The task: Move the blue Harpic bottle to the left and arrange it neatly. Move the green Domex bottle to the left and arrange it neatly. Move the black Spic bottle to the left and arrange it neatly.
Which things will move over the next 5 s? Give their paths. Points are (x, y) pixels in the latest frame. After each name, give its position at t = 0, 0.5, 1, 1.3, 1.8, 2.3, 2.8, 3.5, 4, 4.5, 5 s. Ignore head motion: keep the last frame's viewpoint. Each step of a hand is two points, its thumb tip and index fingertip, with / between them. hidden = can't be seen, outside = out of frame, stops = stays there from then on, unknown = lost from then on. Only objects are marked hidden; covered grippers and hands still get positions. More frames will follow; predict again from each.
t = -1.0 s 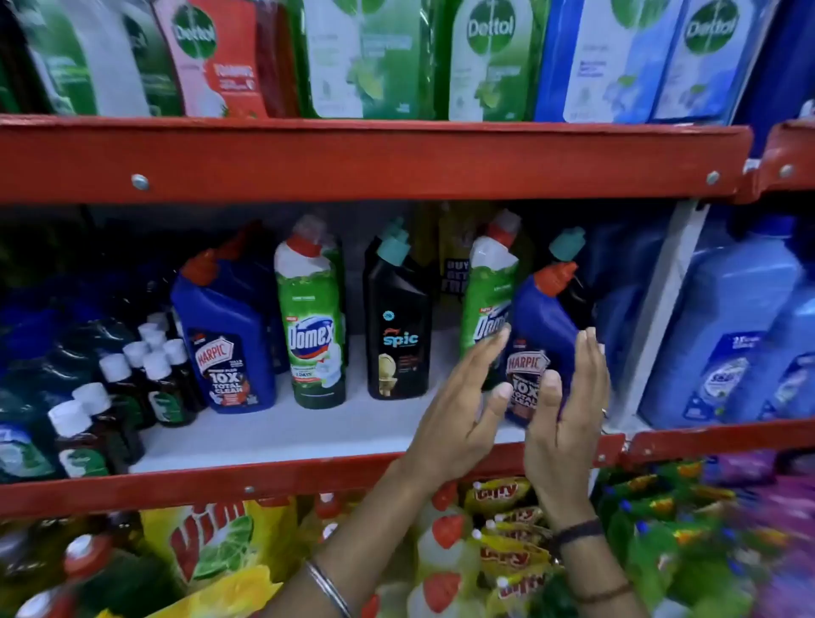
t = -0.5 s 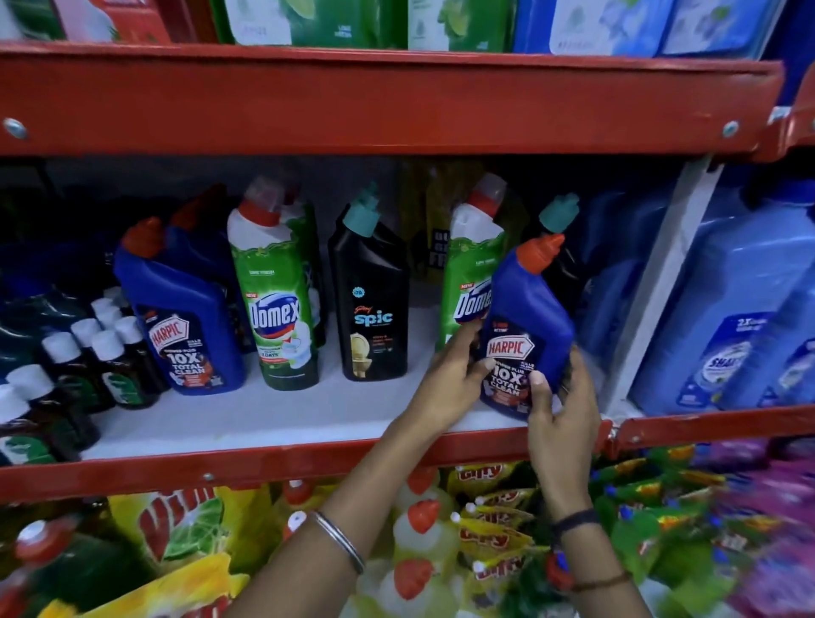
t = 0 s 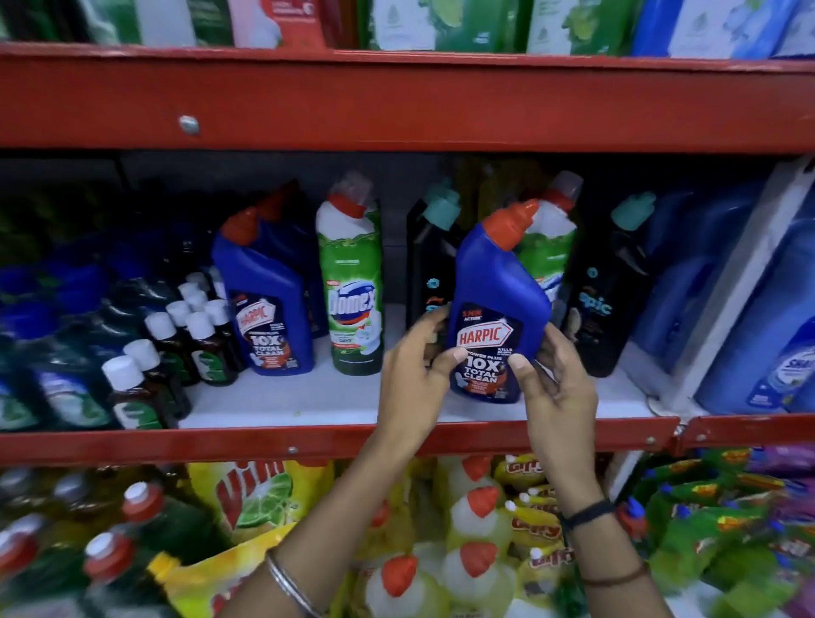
blue Harpic bottle: (497, 311) (291, 320) (254, 327) stops
green Domex bottle: (545, 261) (545, 261) (545, 261) (545, 261) (544, 275) (541, 285) (450, 305) (354, 303) stops
left hand: (457, 350)/(455, 304) (261, 361)/(246, 322) (225, 369)/(209, 325) (252, 349)/(221, 314) (535, 328)/(516, 289) (527, 335)/(510, 283) (424, 367)/(404, 304) (333, 362)/(309, 307) (402, 367)/(379, 314) (558, 308)/(554, 296) (569, 324)/(570, 305)
right hand: (515, 355)/(533, 319) (312, 359)/(323, 322) (272, 362)/(295, 328) (322, 357)/(336, 327) (570, 314)/(573, 300) (550, 318)/(556, 299) (454, 348)/(467, 324) (361, 342)/(379, 321) (443, 354)/(450, 330) (601, 335)/(638, 309) (614, 330)/(636, 302)

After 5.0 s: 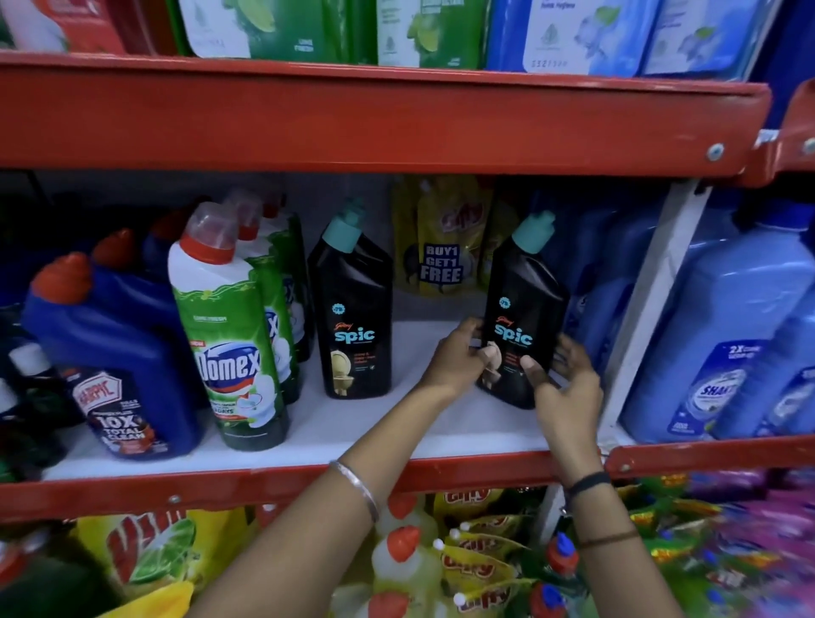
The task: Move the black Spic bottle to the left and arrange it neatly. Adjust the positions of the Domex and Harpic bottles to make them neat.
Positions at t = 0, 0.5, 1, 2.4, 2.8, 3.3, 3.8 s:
green Domex bottle: (229, 336) (229, 336) (229, 336) (213, 341) (216, 338) (207, 341) (207, 341)
black Spic bottle: (522, 319) (377, 336) (352, 346) (343, 347) stops
left hand: (483, 350)/(486, 329) (348, 394)/(333, 352) (321, 394)/(300, 347) (140, 403)/(167, 348) (127, 409)/(170, 346) outside/(8, 373) outside
right hand: (525, 357)/(548, 327) (394, 390)/(404, 344) (367, 391)/(379, 354) (200, 424)/(231, 366) (215, 412)/(234, 363) (98, 468)/(154, 399) (88, 413)/(158, 368)

